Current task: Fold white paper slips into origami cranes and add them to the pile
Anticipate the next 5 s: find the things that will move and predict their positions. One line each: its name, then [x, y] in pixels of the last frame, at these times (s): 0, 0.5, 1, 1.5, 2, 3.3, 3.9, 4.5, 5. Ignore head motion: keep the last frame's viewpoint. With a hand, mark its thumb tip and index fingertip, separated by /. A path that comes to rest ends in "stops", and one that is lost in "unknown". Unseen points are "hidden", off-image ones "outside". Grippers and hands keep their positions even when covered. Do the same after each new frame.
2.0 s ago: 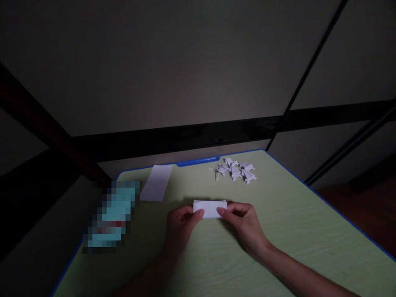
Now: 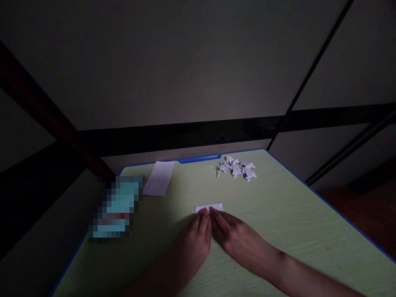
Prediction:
creased white paper slip: [209, 210] [209, 212] [211, 210] [214, 212] [218, 215] [219, 222] [214, 213] stops
left hand: [203, 230]/[210, 218] [192, 231]/[206, 222] [206, 220]/[206, 222] [211, 221]/[210, 225] [207, 219]/[210, 221] [205, 227]/[212, 236] [200, 206]/[195, 217] [212, 221]/[206, 201] [211, 219]/[209, 208]
right hand: [223, 232]/[209, 220] [231, 229]/[221, 219] [217, 223]/[218, 228] [216, 223]/[219, 228] [230, 213]/[233, 218] [238, 218]/[231, 224] [220, 230]/[215, 206] [217, 223]/[216, 204] [224, 206]/[224, 224]

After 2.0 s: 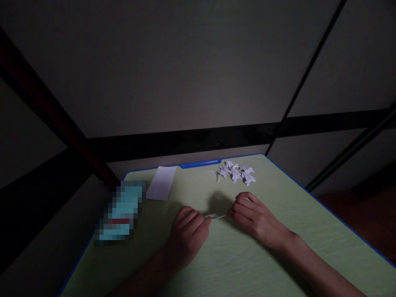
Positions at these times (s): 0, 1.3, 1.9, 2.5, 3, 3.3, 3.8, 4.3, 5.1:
creased white paper slip: [218, 218] [219, 224] [214, 216] [211, 214] [212, 215] [213, 214] [215, 215] [216, 215] [213, 210]
left hand: [207, 222]/[210, 224] [206, 229]/[212, 237] [200, 210]/[196, 220] [212, 224]/[207, 205] [211, 221]/[209, 211] [211, 224]/[213, 213] [210, 226]/[213, 222] [211, 225]/[214, 223] [205, 211]/[202, 217]
right hand: [230, 216]/[232, 221] [237, 221]/[231, 227] [220, 232]/[215, 209] [217, 225]/[216, 208] [224, 209]/[224, 227] [226, 203]/[229, 229] [226, 201]/[228, 220] [229, 201]/[232, 220] [224, 213]/[234, 216]

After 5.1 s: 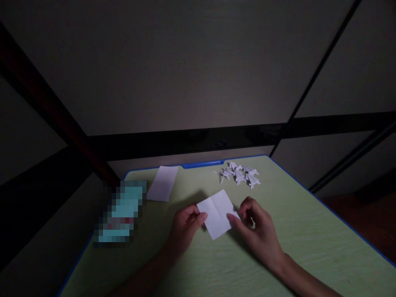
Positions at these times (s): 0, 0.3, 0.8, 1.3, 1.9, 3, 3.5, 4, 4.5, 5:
creased white paper slip: [217, 214] [218, 229] [220, 235] [217, 234] [208, 208] [229, 242] [223, 234] [222, 237] [223, 242] [221, 249]
left hand: [208, 215]/[206, 221] [216, 227]/[215, 228] [225, 242]/[215, 243] [215, 233]/[215, 224] [182, 192]/[181, 199] [208, 206]/[209, 207] [209, 217]/[207, 209] [208, 215]/[213, 210] [214, 220]/[218, 214] [215, 222]/[216, 224]
right hand: [229, 217]/[239, 220] [219, 234]/[228, 238] [220, 259]/[220, 255] [221, 240]/[218, 246] [231, 206]/[239, 222] [222, 226]/[221, 231] [224, 219]/[216, 218] [221, 221]/[216, 222] [220, 225]/[216, 225] [222, 223]/[220, 225]

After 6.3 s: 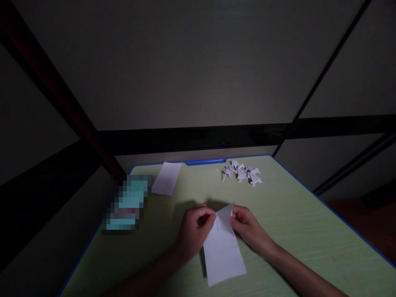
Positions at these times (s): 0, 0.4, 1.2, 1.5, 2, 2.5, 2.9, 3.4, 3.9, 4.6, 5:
creased white paper slip: [222, 247] [223, 248] [225, 255] [227, 256] [222, 248] [219, 249] [221, 246] [221, 247] [218, 242] [228, 253] [226, 252]
left hand: [215, 215]/[217, 224] [216, 216]/[219, 226] [218, 219]/[220, 226] [220, 217]/[219, 220] [223, 222]/[222, 215] [217, 225]/[219, 216] [214, 223]/[219, 214] [217, 217]/[209, 231] [213, 216]/[212, 228] [221, 226]/[219, 239] [220, 224]/[215, 236]
right hand: [222, 220]/[223, 225] [224, 220]/[227, 223] [217, 228]/[227, 233] [218, 221]/[224, 232] [220, 213]/[228, 228] [227, 225]/[217, 222] [230, 222]/[222, 224] [231, 223]/[222, 226] [234, 221]/[221, 212] [223, 220]/[225, 227] [224, 215]/[225, 224]

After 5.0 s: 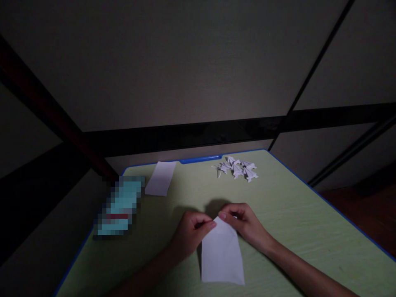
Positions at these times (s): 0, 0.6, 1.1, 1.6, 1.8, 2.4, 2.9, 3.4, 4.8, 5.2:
creased white paper slip: [222, 251] [223, 243] [226, 247] [226, 250] [226, 249] [226, 248] [226, 242] [226, 241] [221, 250] [222, 237]
left hand: [216, 222]/[211, 235] [214, 218]/[208, 232] [216, 221]/[212, 235] [217, 220]/[217, 228] [214, 220]/[214, 230] [213, 217]/[213, 228] [216, 219]/[213, 231] [214, 220]/[210, 232] [214, 213]/[204, 227] [213, 214]/[209, 226]
right hand: [219, 214]/[220, 222] [220, 220]/[218, 213] [223, 218]/[225, 224] [222, 219]/[223, 224] [222, 219]/[218, 221] [220, 218]/[216, 223] [226, 215]/[218, 213] [221, 210]/[219, 209] [215, 220]/[221, 229] [220, 209]/[224, 219]

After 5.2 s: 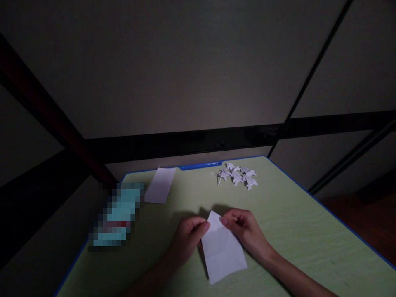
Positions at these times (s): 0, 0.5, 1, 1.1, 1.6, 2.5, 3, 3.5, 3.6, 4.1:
creased white paper slip: [222, 248] [221, 251] [224, 261] [227, 267] [221, 266] [228, 242] [220, 224] [212, 212] [212, 213] [213, 225]
left hand: [213, 223]/[209, 235] [211, 226]/[207, 238] [215, 234]/[210, 245] [217, 236]/[210, 246] [214, 229]/[207, 244] [218, 241]/[210, 238] [217, 230]/[211, 237] [211, 221]/[209, 227] [211, 221]/[209, 227] [205, 220]/[205, 222]
right hand: [220, 218]/[224, 228] [217, 225]/[224, 231] [215, 228]/[225, 242] [215, 223]/[227, 241] [213, 227]/[221, 236] [225, 221]/[226, 200] [221, 220]/[230, 197] [219, 224]/[225, 203] [214, 228]/[217, 213] [212, 225]/[215, 230]

